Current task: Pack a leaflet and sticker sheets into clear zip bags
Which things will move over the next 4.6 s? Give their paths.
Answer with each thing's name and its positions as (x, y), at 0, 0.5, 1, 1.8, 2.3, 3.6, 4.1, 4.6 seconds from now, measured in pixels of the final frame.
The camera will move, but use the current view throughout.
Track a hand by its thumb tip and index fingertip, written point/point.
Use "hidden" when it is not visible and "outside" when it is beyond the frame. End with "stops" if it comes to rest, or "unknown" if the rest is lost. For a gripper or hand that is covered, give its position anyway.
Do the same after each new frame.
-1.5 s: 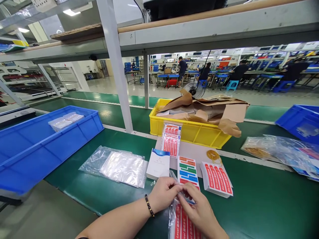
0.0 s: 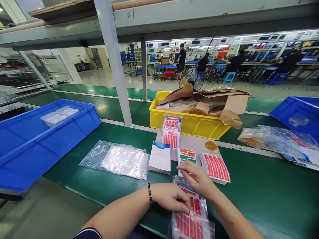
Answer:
clear zip bag: (189, 224) (187, 215) (214, 220) stops
white and blue leaflet: (160, 157) (167, 155) (195, 204) (191, 200) (192, 200) (191, 190) (186, 187) (194, 196)
multicolour sticker sheet: (187, 158) (187, 158) (187, 158) (208, 179) (190, 197) (188, 189) (184, 186) (192, 197)
red sticker sheet: (216, 167) (216, 167) (216, 167) (216, 167) (216, 167) (213, 166) (186, 179) (190, 192)
left hand: (187, 211)/(188, 214) (179, 188)/(197, 202) (189, 194)/(198, 192) (181, 170)/(197, 180) (192, 188)/(194, 184) (184, 173)/(191, 176) (184, 173)/(192, 174) (191, 184)/(193, 181)
right hand: (183, 171)/(177, 170) (182, 163)/(176, 159) (200, 157)/(196, 155) (214, 159)/(213, 163) (221, 165)/(221, 171) (215, 174)/(209, 167) (188, 195)/(180, 190) (208, 172)/(204, 166)

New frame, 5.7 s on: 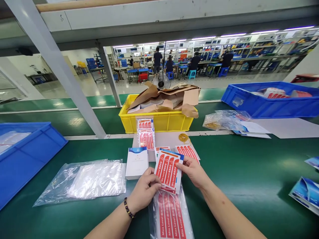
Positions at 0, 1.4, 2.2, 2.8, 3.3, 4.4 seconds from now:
clear zip bag: (168, 214) (160, 204) (162, 203) (163, 203) (162, 206) (167, 208)
red sticker sheet: (167, 170) (161, 208) (164, 207) (164, 206) (163, 209) (169, 217)
left hand: (160, 184)/(163, 187) (157, 175)/(155, 178) (156, 174)/(154, 177) (155, 172)/(153, 178) (156, 175)/(155, 179) (178, 215)/(181, 195)
right hand: (176, 162)/(175, 160) (166, 179)/(164, 175) (166, 173)/(171, 177) (167, 173)/(172, 179) (165, 176)/(168, 181) (166, 171)/(167, 174)

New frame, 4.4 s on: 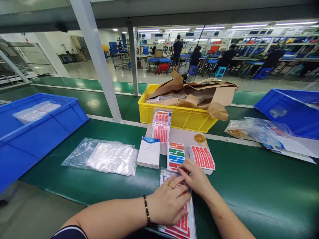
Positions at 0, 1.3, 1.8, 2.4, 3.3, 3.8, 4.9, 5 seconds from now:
clear zip bag: (177, 202) (177, 209) (165, 238) hidden hidden hidden hidden hidden
red sticker sheet: (178, 211) (176, 209) outside hidden hidden hidden hidden hidden
stack of bagged sticker packs: (177, 212) (180, 219) outside (177, 222) (176, 210) (169, 122) (163, 118) (163, 119)
left hand: (188, 213)/(194, 195) (155, 238)/outside outside (161, 222)/(163, 207) (162, 216)/(167, 213) (160, 127)/(163, 118) (161, 118)/(156, 112) (162, 118)/(157, 112)
right hand: (180, 168)/(180, 171) (187, 186)/(188, 184) (180, 212)/(180, 204) (187, 229)/(185, 210) (179, 216)/(172, 206) (172, 132)/(171, 127) (166, 123)/(171, 118) (166, 121)/(169, 118)

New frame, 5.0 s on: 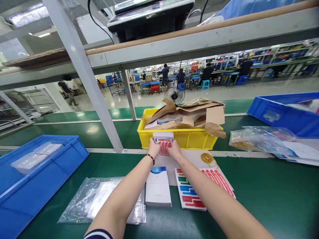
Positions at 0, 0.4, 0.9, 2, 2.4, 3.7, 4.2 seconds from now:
clear zip bag: hidden hidden hidden (112, 227) outside outside outside
left hand: (162, 144)/(156, 138) (160, 141)/(158, 137) (159, 138)/(158, 135) (128, 214)/(128, 209) (149, 222)/(149, 228) (180, 213)/(177, 225) outside/(191, 236)

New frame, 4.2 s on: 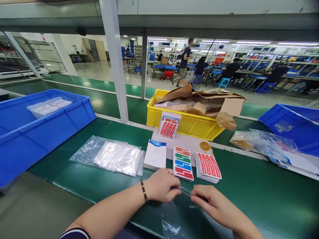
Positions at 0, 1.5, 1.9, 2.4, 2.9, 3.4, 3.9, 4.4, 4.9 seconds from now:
clear zip bag: (180, 212) (207, 217) stops
white and blue leaflet: (156, 154) (186, 199) (181, 192) (178, 189) (177, 182) (175, 177) (181, 190) stops
multicolour sticker sheet: (183, 163) (183, 163) (198, 157) (180, 187) (176, 180) (174, 178) (180, 189) stops
red sticker sheet: (209, 165) (209, 165) (209, 165) (209, 165) (207, 161) (176, 173) (181, 185) stops
left hand: (181, 194)/(180, 191) (185, 190)/(189, 193) (179, 174)/(185, 183) (177, 172)/(184, 179) (172, 166)/(179, 169) (177, 168)/(180, 168) (181, 178)/(185, 178) (183, 181)/(186, 182) (184, 184)/(185, 183)
right hand: (193, 197)/(195, 204) (188, 156)/(188, 152) (208, 149)/(205, 152) (205, 174)/(207, 166) (213, 171)/(205, 164) (178, 189)/(172, 184) (196, 171)/(194, 168) (194, 172)/(195, 176) (193, 175)/(188, 169)

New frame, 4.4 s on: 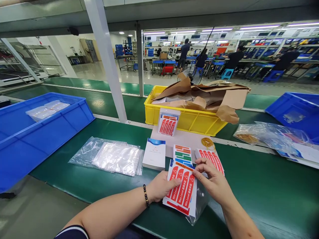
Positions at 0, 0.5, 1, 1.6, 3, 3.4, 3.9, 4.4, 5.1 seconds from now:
clear zip bag: (197, 202) (197, 202) (191, 218) (177, 212) (178, 208) (177, 207) (180, 204) stops
white and blue leaflet: (182, 189) (182, 188) (206, 157) (194, 169) hidden hidden hidden hidden hidden
multicolour sticker sheet: (179, 189) (179, 188) (204, 157) (191, 170) hidden hidden hidden hidden hidden
red sticker sheet: (180, 185) (180, 185) (204, 154) (191, 166) (178, 210) (176, 209) (179, 210) stops
clear zip bag: hidden hidden hidden hidden hidden hidden (124, 158) (153, 175) (170, 182)
left hand: (182, 180)/(186, 180) (183, 183)/(185, 182) (176, 185)/(176, 187) (179, 182)/(180, 184) (178, 178)/(178, 180) (179, 180)/(180, 173) (135, 162)/(130, 162) (149, 167)/(147, 175) (181, 173)/(179, 179)
right hand: (194, 171)/(195, 174) (193, 173)/(188, 167) (215, 158)/(216, 157) (201, 163)/(200, 160) (182, 178)/(184, 184) (184, 176)/(183, 176) (191, 168)/(192, 168) (180, 176)/(172, 173) (182, 178)/(178, 179)

